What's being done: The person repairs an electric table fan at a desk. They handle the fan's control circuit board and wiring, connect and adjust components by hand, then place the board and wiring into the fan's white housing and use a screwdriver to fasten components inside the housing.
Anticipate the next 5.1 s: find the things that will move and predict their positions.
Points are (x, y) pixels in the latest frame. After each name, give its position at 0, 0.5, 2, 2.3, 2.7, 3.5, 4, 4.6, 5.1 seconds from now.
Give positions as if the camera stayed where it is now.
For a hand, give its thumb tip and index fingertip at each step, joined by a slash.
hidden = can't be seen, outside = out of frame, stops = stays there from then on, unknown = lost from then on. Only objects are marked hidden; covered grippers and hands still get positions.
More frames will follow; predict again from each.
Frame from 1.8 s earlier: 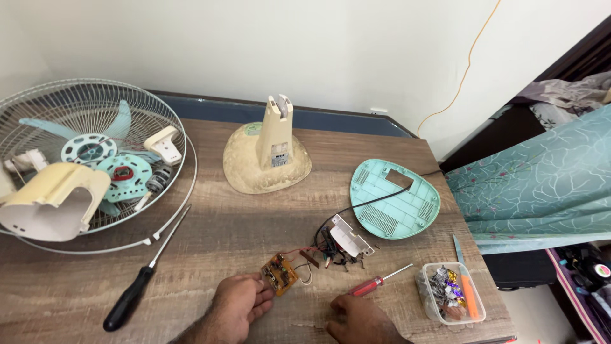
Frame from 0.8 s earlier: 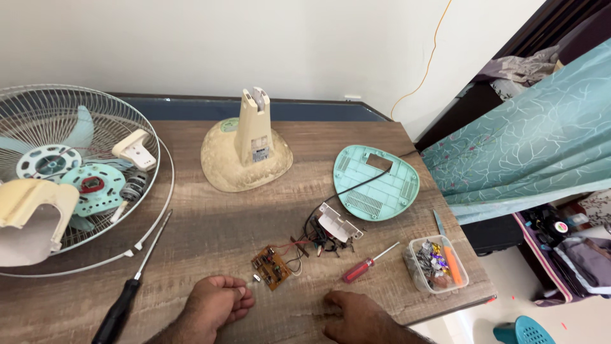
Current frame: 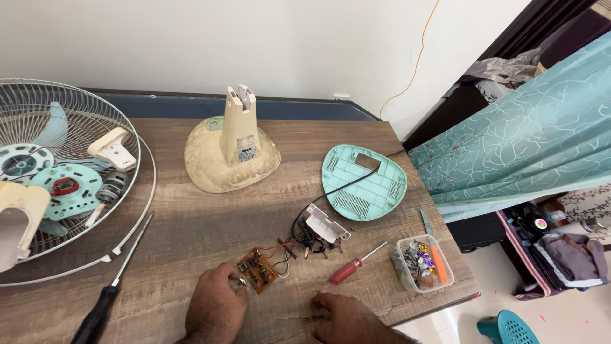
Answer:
left hand: (245, 292)/(234, 280) (243, 284)/(233, 281) (271, 281)/(268, 280) (260, 288)/(254, 286) (213, 288)/(214, 279) (214, 275)/(215, 268) (212, 283)/(210, 276) (213, 286)/(210, 278) (213, 290)/(211, 281)
right hand: (322, 334)/(317, 306) (322, 333)/(318, 304) (420, 269)/(432, 261) (371, 284)/(371, 280) (337, 258)/(337, 246) (329, 235)/(337, 233) (351, 250)/(359, 246) (405, 258)/(411, 255) (367, 238)/(370, 238)

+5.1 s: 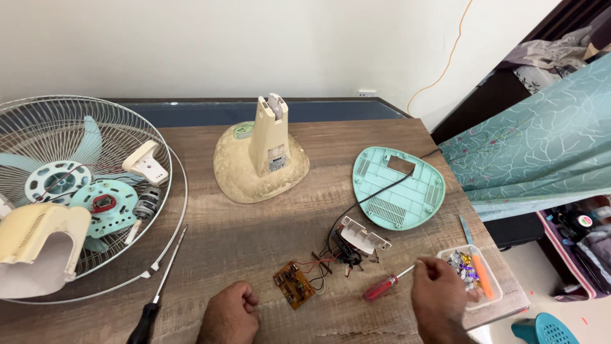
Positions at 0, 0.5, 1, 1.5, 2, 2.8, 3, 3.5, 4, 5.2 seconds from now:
cream fan base housing with white underside: (264, 159) (264, 159) (264, 159) (259, 154) (269, 178) (284, 169) (251, 198) (226, 197) (243, 200) (282, 194)
left hand: (255, 317)/(253, 308) (231, 275)/(232, 268) (234, 270)/(227, 259) (233, 270)/(223, 258) (235, 278)/(223, 267) (177, 233)/(227, 213) (210, 259)/(220, 230) (215, 261)/(210, 244) (278, 257)/(264, 247) (294, 240)/(275, 236)
right hand: (416, 262)/(418, 261) (390, 183)/(386, 187) (294, 155)/(304, 145) (244, 125)/(261, 112) (269, 154)/(285, 144) (342, 170)/(293, 181) (331, 201)/(290, 221) (422, 219)/(401, 234) (415, 219)/(420, 225) (377, 179)/(360, 181)

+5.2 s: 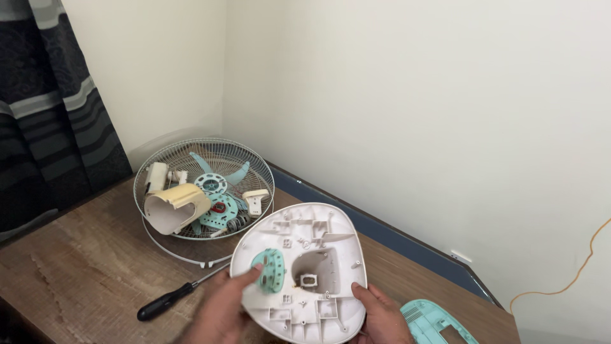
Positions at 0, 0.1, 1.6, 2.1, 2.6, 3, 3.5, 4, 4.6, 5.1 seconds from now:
cream fan base housing with white underside: (300, 272) (294, 280) (324, 290) (323, 293) (317, 299) (302, 308) (268, 308) (265, 304) (271, 299) (288, 309)
white bracket with transformer and wiring: hidden hidden hidden hidden hidden outside outside outside outside (394, 321)
left hand: (258, 268)/(254, 264) (246, 256)/(249, 261) (263, 269)/(263, 281) (256, 271)/(252, 283) (252, 273)/(248, 287) (239, 280)/(245, 296) (200, 290)/(219, 299) (200, 280)/(216, 290) (218, 288)/(237, 301) (243, 305)/(260, 311)

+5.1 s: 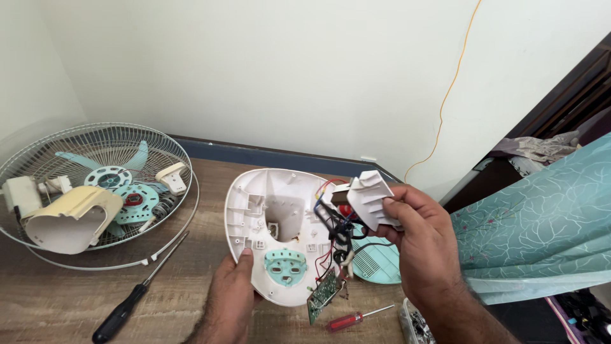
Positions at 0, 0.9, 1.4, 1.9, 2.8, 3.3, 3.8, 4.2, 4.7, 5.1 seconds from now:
cream fan base housing with white underside: (284, 234) (293, 253) (297, 253) (298, 254) (310, 243) (312, 236) (318, 234) (315, 233) (321, 229) (326, 230)
brown and green circuit board: (325, 294) (287, 274) (301, 295) (301, 297) (310, 283) (312, 274) (320, 271) (319, 267) stops
white bracket with transformer and wiring: (365, 203) (341, 183) (328, 204) (311, 220) (313, 218) (315, 209) (319, 208) (318, 206) (320, 211) (326, 213)
left hand: (247, 248)/(261, 248) (258, 261)/(270, 258) (250, 262)/(261, 262) (251, 260)/(262, 260) (265, 244)/(272, 255) (270, 238)/(273, 245) (277, 240)/(276, 241) (276, 245)/(276, 245) (296, 234)/(288, 172) (310, 213)/(313, 202)
right hand: (390, 201)/(376, 198) (362, 176)/(345, 176) (343, 198)/(335, 206) (319, 207)/(321, 213) (323, 209)/(323, 214) (331, 202)/(331, 202) (335, 202)/(334, 203) (330, 199)/(331, 201) (333, 205)/(331, 203) (336, 208)/(333, 204)

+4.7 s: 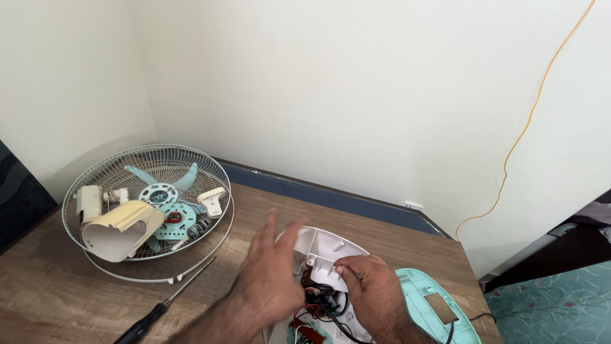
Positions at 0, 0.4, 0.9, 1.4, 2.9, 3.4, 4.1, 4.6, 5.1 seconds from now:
cream fan base housing with white underside: (323, 294) (325, 298) (321, 298) (321, 307) (319, 298) (316, 292) stops
brown and green circuit board: (307, 334) (309, 337) (307, 338) outside (309, 342) (307, 335) stops
white bracket with transformer and wiring: (325, 273) (328, 278) (324, 275) (324, 276) (324, 263) (319, 261) stops
left hand: (289, 299)/(293, 227) (308, 277)/(315, 264) (304, 274)/(307, 255) (293, 272)/(298, 252) (297, 268)/(301, 247) (291, 257)/(299, 244) (294, 256)/(297, 247) (293, 259)/(293, 245) (289, 264)/(292, 245)
right hand: (339, 269)/(338, 265) (342, 274)/(340, 268) (340, 281)/(341, 264) (348, 282)/(352, 264) (343, 271)/(349, 256) (339, 269)/(344, 259) (337, 269)/(341, 257) (334, 270)/(341, 262) (336, 276)/(343, 258)

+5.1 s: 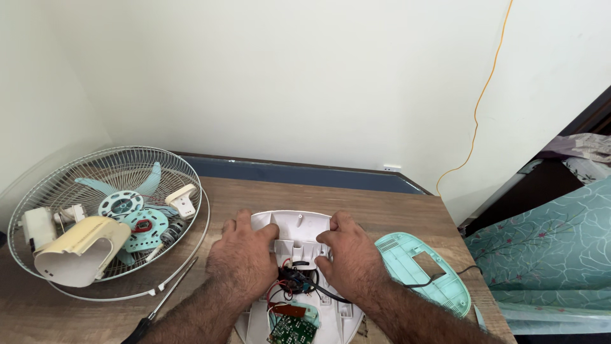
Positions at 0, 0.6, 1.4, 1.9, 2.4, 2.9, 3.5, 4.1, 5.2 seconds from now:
cream fan base housing with white underside: (299, 280) (310, 278) (325, 275) (312, 287) (288, 295) (277, 284) (288, 284) stops
brown and green circuit board: (292, 326) (305, 323) (318, 315) (309, 335) outside (274, 332) (285, 331) (295, 329) (291, 330)
white bracket with transformer and wiring: (299, 253) (306, 251) (321, 250) (306, 256) (282, 264) (273, 256) (285, 252) stops
small red-handled screwdriver: hidden hidden outside outside outside outside (358, 332) (397, 287) (317, 209)
left hand: (267, 260)/(268, 239) (284, 263)/(278, 234) (288, 267)/(286, 229) (273, 275)/(274, 236) (256, 275)/(254, 247) (251, 264)/(247, 239) (256, 260)/(258, 238) (269, 260)/(265, 240) (255, 259)/(259, 239)
right hand: (319, 262)/(325, 242) (327, 262)/(326, 234) (337, 261)/(338, 239) (332, 254)/(333, 242) (377, 251)/(379, 243) outside outside (405, 277)/(416, 268) (342, 201)/(356, 192)

